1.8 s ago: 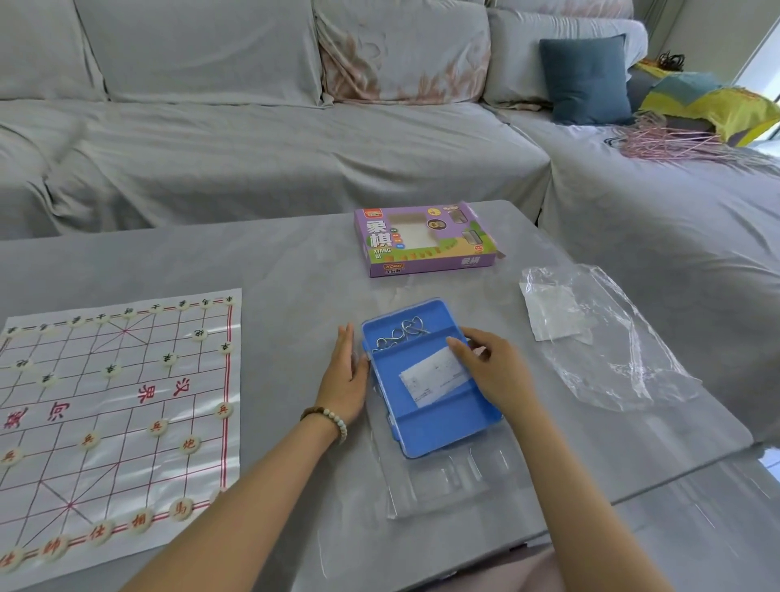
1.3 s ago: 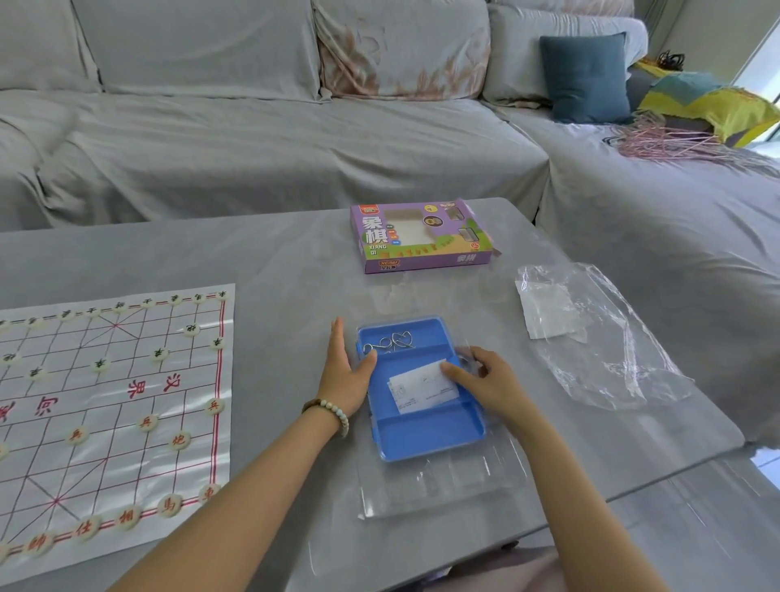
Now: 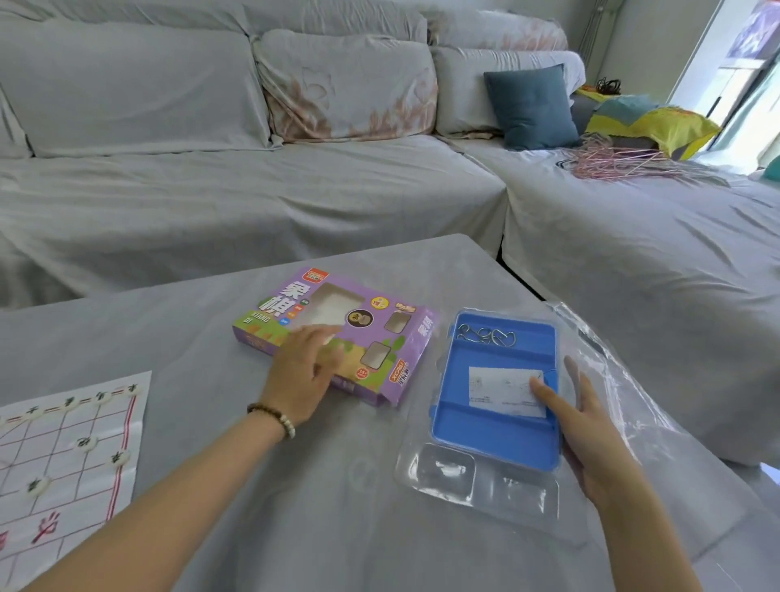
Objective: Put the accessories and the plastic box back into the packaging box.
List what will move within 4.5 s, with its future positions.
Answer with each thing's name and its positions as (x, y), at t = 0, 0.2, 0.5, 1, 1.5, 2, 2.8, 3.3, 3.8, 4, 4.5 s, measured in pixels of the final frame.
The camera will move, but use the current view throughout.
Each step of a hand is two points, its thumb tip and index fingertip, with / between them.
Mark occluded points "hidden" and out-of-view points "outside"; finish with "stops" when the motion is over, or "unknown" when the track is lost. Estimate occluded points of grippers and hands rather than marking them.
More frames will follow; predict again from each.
blue plastic case with accessories: (500, 389) (500, 415) (488, 442) (500, 459) (447, 455) (432, 499) (414, 523) (410, 516) (402, 529) (398, 526) (396, 495)
clear plastic insert tray: (496, 417) (499, 443) (494, 485) (507, 501) (453, 495) (448, 551) (430, 577) (424, 573) (411, 585) (407, 582) (403, 547)
purple chess packaging box: (335, 332) (335, 339) (325, 359) (307, 356) (306, 357) (331, 361) (346, 362) (345, 363) (346, 365) (341, 363) (332, 355)
left hand: (340, 344)/(340, 330) (388, 412)/(378, 370) (358, 451)/(365, 389) (323, 377)/(321, 367) (349, 400)/(325, 373) (317, 394)/(322, 374) (305, 386)/(315, 371) (307, 381)/(317, 369) (308, 380)/(320, 369) (304, 380)/(315, 372) (300, 388)/(308, 379)
right hand: (532, 379)/(561, 353) (531, 404)/(559, 373) (519, 431)/(538, 395) (530, 448)/(536, 405) (469, 437)/(485, 402) (450, 468)/(450, 420) (417, 460)/(431, 434) (415, 447)/(428, 404) (412, 455)/(426, 414) (405, 457)/(428, 411) (400, 433)/(432, 396)

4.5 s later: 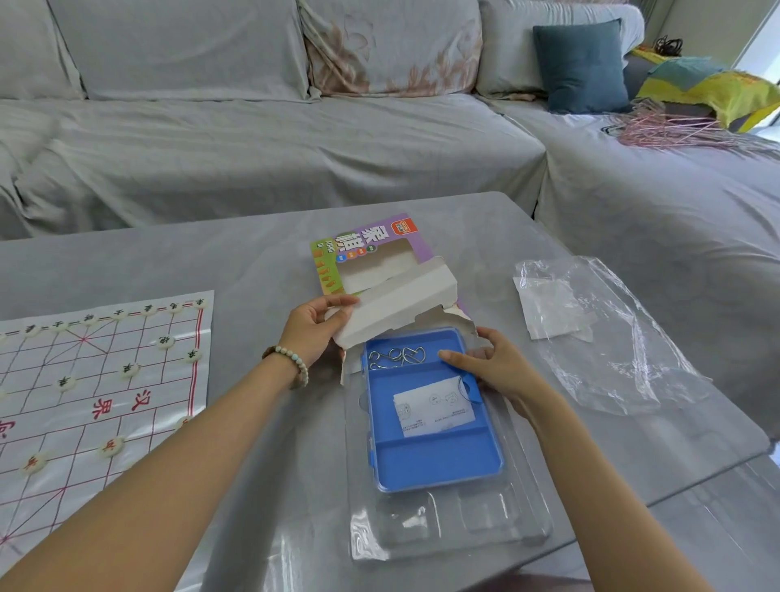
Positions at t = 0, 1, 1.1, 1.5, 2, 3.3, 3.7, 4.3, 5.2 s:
blue plastic case with accessories: (430, 408) (411, 379) (408, 379) (378, 343) (361, 282) hidden hidden hidden (369, 295)
clear plastic insert tray: (439, 439) (424, 412) (421, 411) (385, 374) (374, 283) hidden hidden hidden hidden
purple chess packaging box: (383, 278) (374, 276) (370, 275) (369, 281) (358, 269) (305, 348) (312, 349) (329, 342) (382, 306)
left hand: (350, 309)/(358, 300) (351, 294)/(356, 285) (349, 296)/(351, 287) (338, 275)/(340, 284) (313, 213)/(326, 232) (204, 198)/(222, 202) (222, 199)/(229, 223) (243, 188)/(256, 237) (350, 339)/(333, 297)
right hand: (439, 352)/(466, 330) (436, 372)/(448, 338) (435, 393)/(450, 345) (451, 412)/(445, 307) (441, 275)/(439, 265) (432, 198)/(418, 206) (414, 204)/(417, 226) (420, 204)/(430, 256) (418, 319)/(426, 298)

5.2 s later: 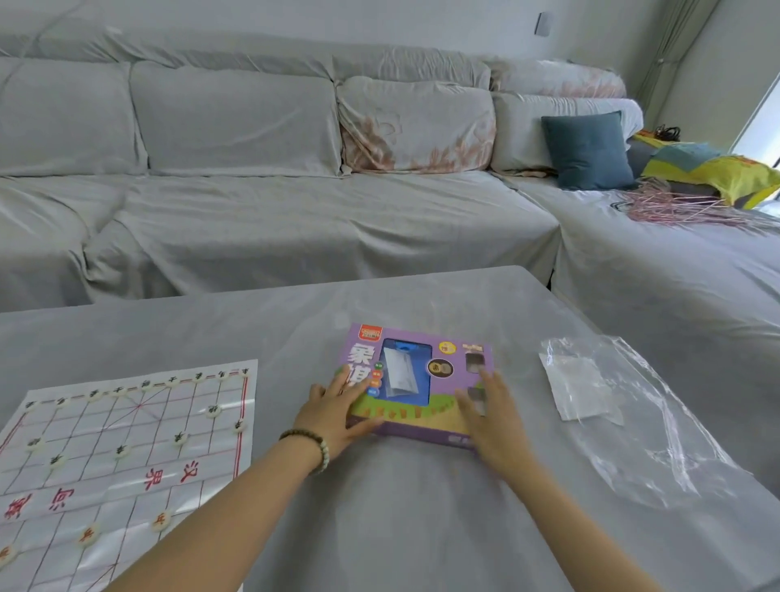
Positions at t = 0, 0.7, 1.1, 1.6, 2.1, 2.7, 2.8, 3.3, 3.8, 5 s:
blue plastic case with accessories: (405, 372) (451, 290) (454, 289) (454, 289) (454, 289) (454, 289) (454, 289) (454, 289) (454, 289) hidden
purple chess packaging box: (417, 383) (460, 296) (464, 298) (464, 298) (464, 298) (464, 298) (464, 298) (464, 298) (464, 298) hidden
clear plastic wrapper: (633, 414) (633, 414) (633, 414) (640, 433) (459, 481) (416, 438) (427, 431) (430, 424) (371, 407) hidden
white tissue: (581, 388) (581, 388) (581, 388) (581, 388) (581, 388) (581, 388) (581, 388) (513, 394) (388, 418) hidden
left hand: (387, 417)/(370, 372) (448, 317)/(431, 292) (444, 324)/(427, 298) (447, 407)/(437, 379) (423, 468)/(417, 436) (421, 401)/(417, 389) (421, 377)/(423, 399) (450, 370)/(422, 374) (376, 361)/(370, 382) unknown
right hand: (452, 398)/(458, 376) (479, 308)/(480, 295) (490, 313)/(496, 289) (563, 404)/(560, 393) (454, 491)/(447, 482) (429, 437)/(392, 442) (447, 430)/(408, 441) (516, 407)/(506, 406) (382, 437)/(379, 411) unknown

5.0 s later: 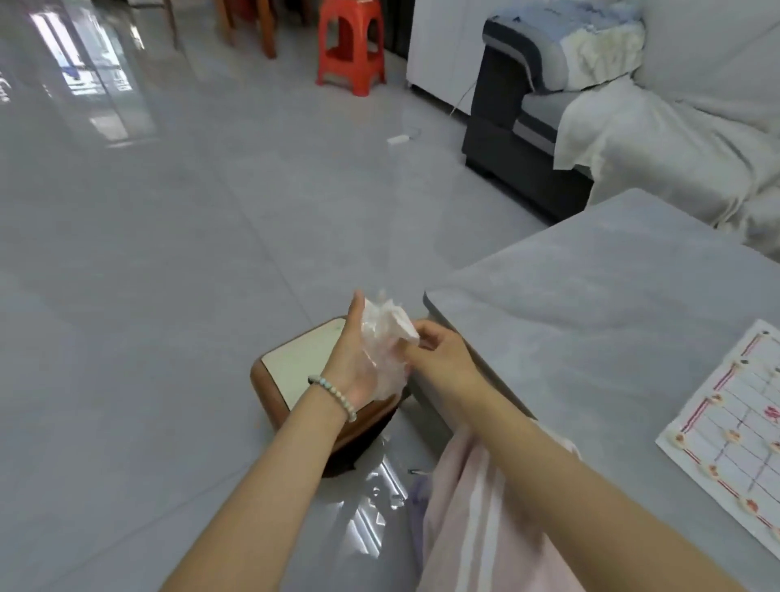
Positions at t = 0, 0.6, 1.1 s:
clear plastic wrapper: (383, 348) (336, 380) (359, 396)
white tissue: (395, 323) (347, 375) (362, 385)
cream trash can swing lid: (305, 364) (306, 348) (309, 334)
left hand: (366, 289)/(411, 314) (345, 381)/(322, 367) (357, 387)/(346, 370)

